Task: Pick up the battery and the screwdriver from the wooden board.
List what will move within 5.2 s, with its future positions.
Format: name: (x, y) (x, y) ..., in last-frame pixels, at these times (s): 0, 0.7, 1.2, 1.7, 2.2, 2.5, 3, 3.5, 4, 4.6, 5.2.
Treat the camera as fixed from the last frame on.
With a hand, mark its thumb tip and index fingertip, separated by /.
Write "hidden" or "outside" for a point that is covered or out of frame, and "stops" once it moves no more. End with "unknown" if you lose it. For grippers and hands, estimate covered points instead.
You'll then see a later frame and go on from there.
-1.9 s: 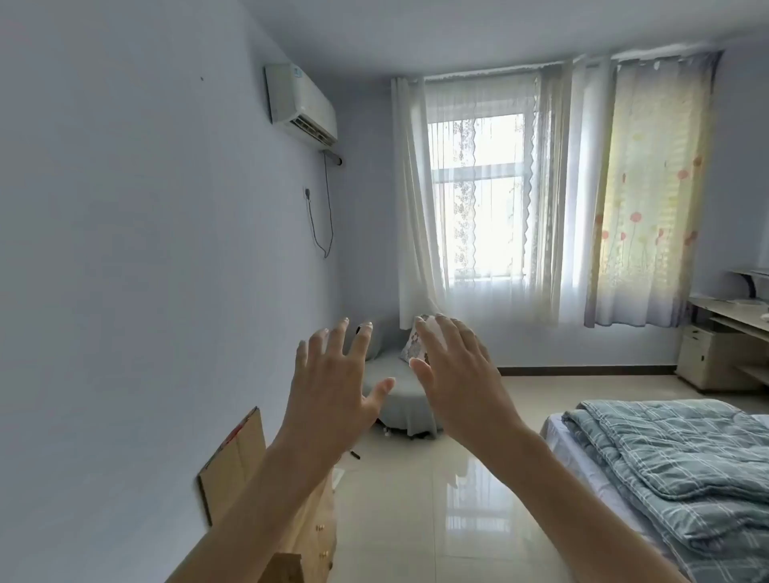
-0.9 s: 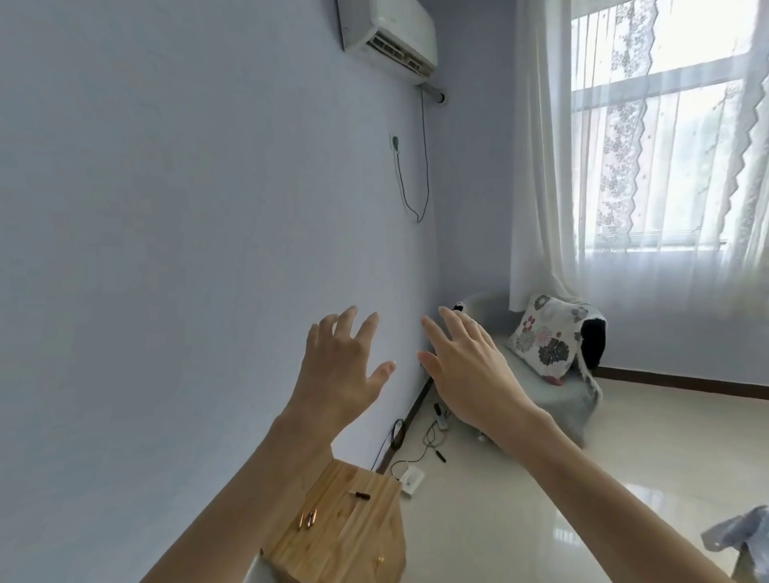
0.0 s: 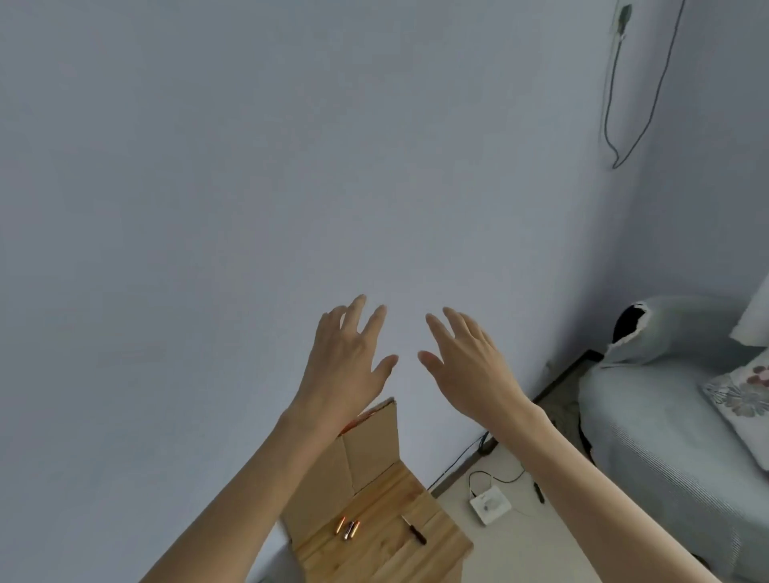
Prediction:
bunch of three batteries: (347, 528) (347, 528) (347, 528) (347, 528) (350, 534) (352, 534) (355, 534) (360, 534) (365, 534) (379, 468) (476, 371)
small black screwdriver: (413, 530) (413, 530) (413, 530) (413, 530) (411, 530) (410, 531) (411, 531) (410, 533) (409, 530) (410, 472) (504, 380)
left hand: (401, 354)/(384, 302) (370, 423)/(353, 397) (368, 515)/(353, 490) (357, 538)/(343, 513) (358, 541)/(348, 526) (361, 541)/(349, 528) (363, 542)/(353, 534) (363, 539)/(356, 531) (363, 539)/(363, 530) (386, 475)/(385, 465) (482, 382)/(485, 364)
right hand: (423, 346)/(434, 309) (399, 393)/(397, 369) (406, 488)/(405, 467) (410, 526)/(414, 513) (409, 533)/(416, 528) (412, 532)/(417, 529) (411, 531)/(416, 529) (411, 534)/(415, 533) (411, 529)/(417, 531) (406, 471)/(411, 472) (499, 377)/(506, 380)

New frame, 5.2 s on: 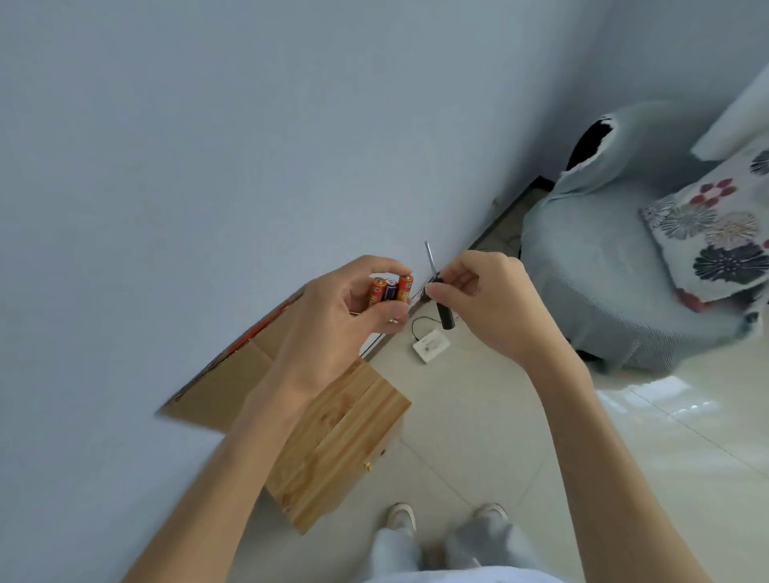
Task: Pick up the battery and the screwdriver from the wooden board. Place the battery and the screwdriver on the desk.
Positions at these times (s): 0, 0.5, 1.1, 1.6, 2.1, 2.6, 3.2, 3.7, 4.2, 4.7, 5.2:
bunch of three batteries: (390, 290) outside outside outside hidden hidden hidden hidden hidden hidden hidden
small black screwdriver: (439, 286) outside outside outside hidden hidden hidden hidden hidden hidden hidden
left hand: (402, 305)/(406, 275) outside outside outside outside unknown
right hand: (431, 285)/(441, 289) outside outside outside unknown

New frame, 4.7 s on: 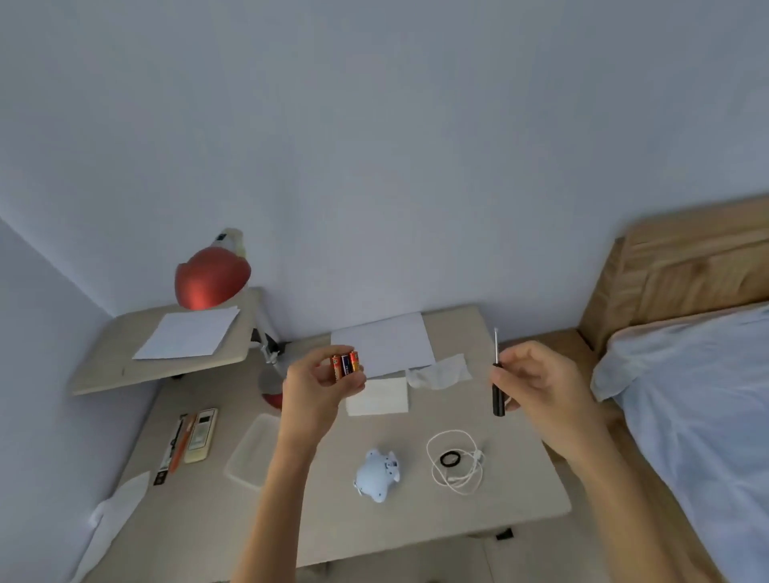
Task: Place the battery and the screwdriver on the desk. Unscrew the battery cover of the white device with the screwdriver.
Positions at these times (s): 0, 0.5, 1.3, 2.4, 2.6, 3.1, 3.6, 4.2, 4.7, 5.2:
bunch of three batteries: (345, 364) (369, 388) (378, 396) stops
small black screwdriver: (497, 373) (503, 445) (507, 456) (425, 419) (410, 441) (406, 455) (409, 457) (412, 456) stops
white bear-shaped device: (377, 475) (377, 475) (377, 475) (380, 475) (382, 476) (389, 477) stops
white battery cover: (374, 476) (374, 476) (374, 476) (375, 476) (377, 478) (384, 477) stops
left hand: (359, 376)/(350, 354) (375, 403)/(374, 388) (388, 406)/(373, 388) (394, 497)/(379, 458) (395, 495)/(382, 459) (401, 497)/(390, 459) (401, 497)/(391, 458) stops
right hand: (493, 373)/(497, 365) (501, 443)/(503, 439) (507, 460)/(510, 462) (423, 418)/(423, 421) (408, 441)/(405, 443) (404, 454)/(400, 455) (406, 456)/(406, 457) (407, 456)/(416, 457) (405, 455)/(419, 457) (409, 460)/(426, 467)

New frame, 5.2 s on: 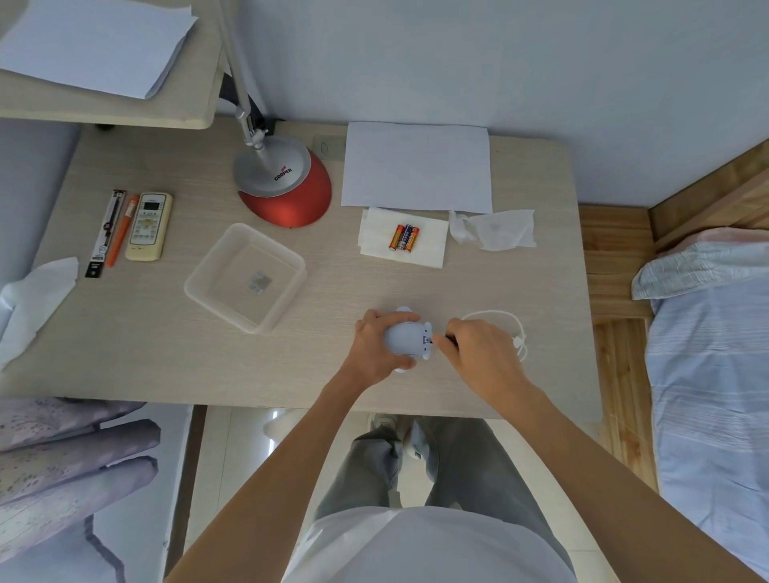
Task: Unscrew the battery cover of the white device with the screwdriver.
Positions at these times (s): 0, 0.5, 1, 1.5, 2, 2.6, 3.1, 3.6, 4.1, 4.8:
small black screwdriver: (449, 337) (446, 338) (445, 340) (443, 341) (445, 345) (522, 334) (540, 343) stops
white bear-shaped device: (407, 339) (407, 339) (406, 338) (405, 337) (406, 337) (403, 336) (401, 338) (398, 337) (389, 341) (386, 343)
white battery cover: (402, 339) (402, 339) (401, 338) (400, 337) (401, 336) (398, 336) (395, 337) (392, 336) (383, 340) (382, 343)
left hand: (415, 364)/(414, 319) (415, 364)/(414, 319) (416, 365)/(415, 318) (414, 364)/(414, 316) (416, 363)/(413, 317) (414, 361)/(411, 316) (412, 361)/(408, 318) (410, 361)/(407, 316) (403, 366)/(399, 319) (354, 357)/(376, 319)
right hand: (439, 333)/(458, 346) (441, 334)/(455, 343) (440, 331)/(456, 341) (440, 335)/(450, 335) (446, 340)/(450, 342) (511, 319)/(512, 331) (530, 338)/(539, 344) (542, 335)/(555, 336) (409, 364)/(407, 319) (395, 361)/(395, 329)

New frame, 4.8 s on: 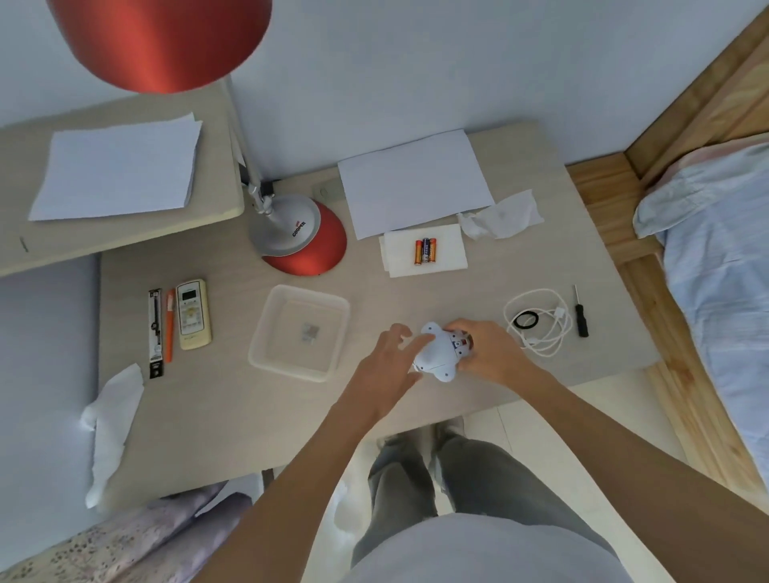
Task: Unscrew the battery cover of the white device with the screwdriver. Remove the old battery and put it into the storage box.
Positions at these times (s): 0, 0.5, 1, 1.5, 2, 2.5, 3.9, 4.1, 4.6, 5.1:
white battery cover: (436, 352) (449, 351) (449, 353) (446, 352) (410, 355) (366, 379) hidden hidden (364, 382) (364, 382)
left hand: (419, 373)/(428, 333) (436, 370)/(460, 334) (436, 370)/(458, 332) (435, 365)/(456, 334) (401, 392)/(418, 346) (365, 433)/(372, 372) (432, 378)/(446, 336) (433, 381)/(447, 338) (438, 382)/(441, 334) (437, 366)/(438, 340)

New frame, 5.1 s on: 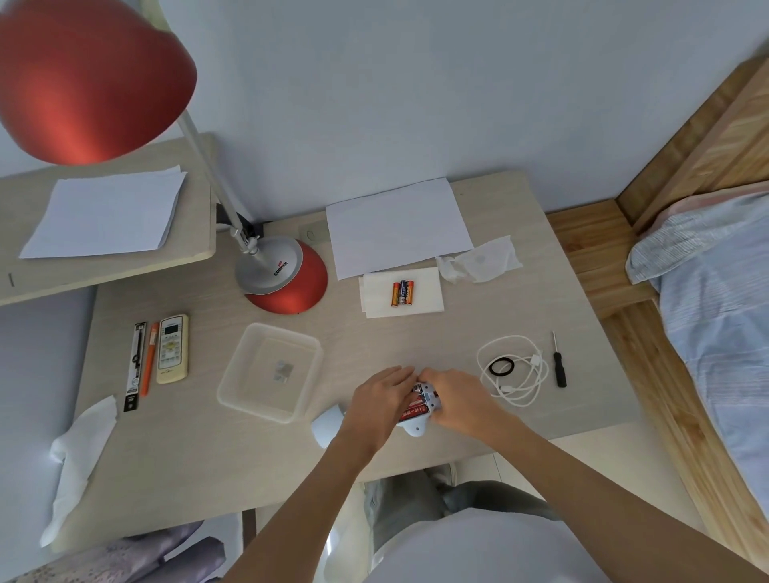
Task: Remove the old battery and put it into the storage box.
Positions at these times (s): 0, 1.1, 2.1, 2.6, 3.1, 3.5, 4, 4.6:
single dark blue battery: (416, 389) (398, 385) (285, 374) (281, 383) stops
left hand: (410, 411)/(412, 383) (396, 403)/(397, 384) (288, 372)/(281, 364) (409, 438)/(387, 388) (413, 429)/(401, 390) stops
right hand: (420, 404)/(419, 382) (425, 409)/(421, 383) (426, 410)/(423, 384) (425, 418)/(425, 392) (435, 421)/(413, 384) (442, 417)/(408, 413) stops

